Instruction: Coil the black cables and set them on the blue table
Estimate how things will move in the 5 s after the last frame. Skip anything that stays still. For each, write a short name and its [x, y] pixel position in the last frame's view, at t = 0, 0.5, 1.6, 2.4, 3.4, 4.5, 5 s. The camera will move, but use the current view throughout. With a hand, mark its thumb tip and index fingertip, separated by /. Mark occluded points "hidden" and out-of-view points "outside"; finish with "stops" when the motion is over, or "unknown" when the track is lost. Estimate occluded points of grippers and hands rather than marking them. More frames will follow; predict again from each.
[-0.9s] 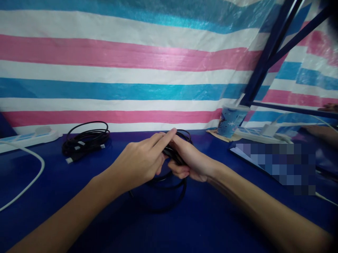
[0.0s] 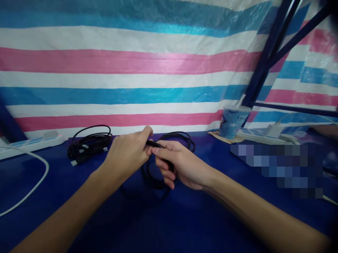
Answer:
black HDMI cable: [157, 167] [123, 149] [157, 151] [155, 147] [159, 137] [165, 151] [177, 159]
left hand: [148, 142]/[149, 137] [145, 139]/[148, 140] [150, 141]/[160, 131] [153, 140]/[158, 139] [152, 125]/[153, 133] [159, 109]/[161, 111] [139, 92]/[136, 94]
right hand: [151, 147]/[155, 154] [126, 194]/[126, 171] [168, 133]/[174, 153] [165, 138]/[161, 138] [171, 134]/[167, 132] [163, 183]/[178, 186] unknown

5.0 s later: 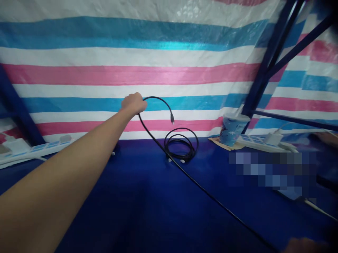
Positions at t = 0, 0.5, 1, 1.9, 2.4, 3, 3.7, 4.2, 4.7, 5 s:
black HDMI cable: [177, 165] [201, 186] [152, 195] [149, 186] [136, 154] [146, 178] [150, 160] [148, 164] [156, 164] [183, 135]
left hand: [144, 106]/[142, 107] [137, 142]/[139, 142] [161, 162]/[165, 153] [156, 156]/[152, 155] [139, 143]/[137, 149] unknown

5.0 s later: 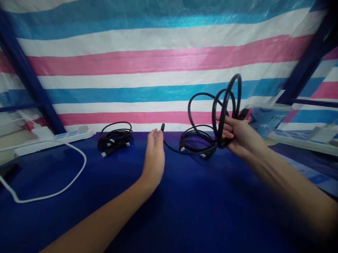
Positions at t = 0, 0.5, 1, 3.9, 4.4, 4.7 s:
black HDMI cable: [219, 119] [195, 151] [180, 146] [118, 136] stops
black HDMI cable: [198, 141] [198, 141] [198, 141] hidden [193, 141] [183, 137]
left hand: [161, 130]/[161, 129] [233, 194]/[230, 173] [163, 126]/[162, 128] [149, 158]/[150, 155] [177, 150]/[173, 139] [166, 144]/[167, 140]
right hand: [218, 115]/[218, 118] [196, 135]/[201, 141] [197, 144]/[197, 153] unknown

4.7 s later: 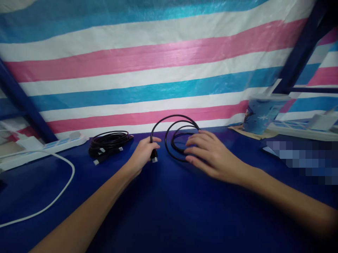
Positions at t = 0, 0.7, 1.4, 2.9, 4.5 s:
black HDMI cable: [177, 138] [178, 132] [179, 136] [171, 139] [170, 137]
left hand: [160, 145]/[161, 141] [150, 134]/[146, 125] [156, 141]/[152, 151] [150, 141]/[147, 152] [175, 135]/[163, 154]
right hand: [189, 157]/[185, 153] [190, 158]/[185, 148] [201, 146]/[202, 144] [190, 141]/[189, 141] [188, 139]/[202, 111]

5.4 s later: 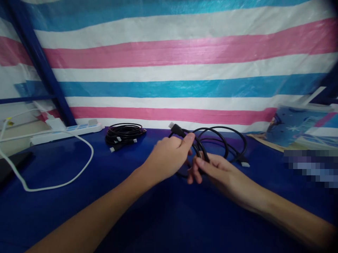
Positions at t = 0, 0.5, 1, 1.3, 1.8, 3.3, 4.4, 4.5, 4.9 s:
black HDMI cable: [209, 149] [209, 150] [214, 150] [213, 151] [219, 152] [205, 152] [211, 158] [209, 153] [206, 153]
left hand: [194, 134]/[193, 152] [185, 139]/[185, 136] [184, 145]/[182, 146] [185, 153]/[185, 149] [200, 153]/[203, 172] [192, 145]/[195, 146] [265, 186]/[208, 195] [250, 173]/[205, 188] [230, 155]/[217, 185]
right hand: [195, 157]/[197, 175] [198, 157]/[195, 166] [190, 182]/[184, 183] [194, 183]/[188, 169] [199, 175]/[195, 178] [213, 145]/[212, 153] [207, 148]/[223, 162] [210, 145]/[221, 152] [209, 155]/[200, 147]

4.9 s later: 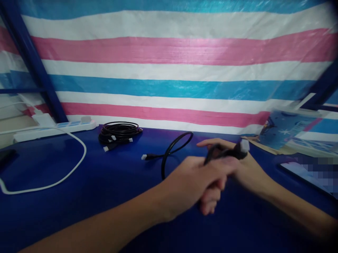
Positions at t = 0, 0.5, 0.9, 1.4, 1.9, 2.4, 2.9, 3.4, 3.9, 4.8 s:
black HDMI cable: [206, 155] [227, 148] [216, 154] [214, 155] [223, 180] [207, 156] [211, 161] [237, 176] [224, 170] [220, 160]
left hand: [232, 157]/[218, 189] [176, 118]/[168, 138] [271, 219]/[244, 193] [225, 171]/[196, 173] [241, 214]/[213, 201] [202, 146]/[178, 158] [227, 170]/[193, 176] [260, 157]/[267, 220] [257, 196]/[259, 211] [235, 158]/[208, 177]
right hand: [208, 156]/[199, 148] [227, 133]/[235, 139] [211, 143]/[212, 145] [226, 156]/[220, 158] unknown

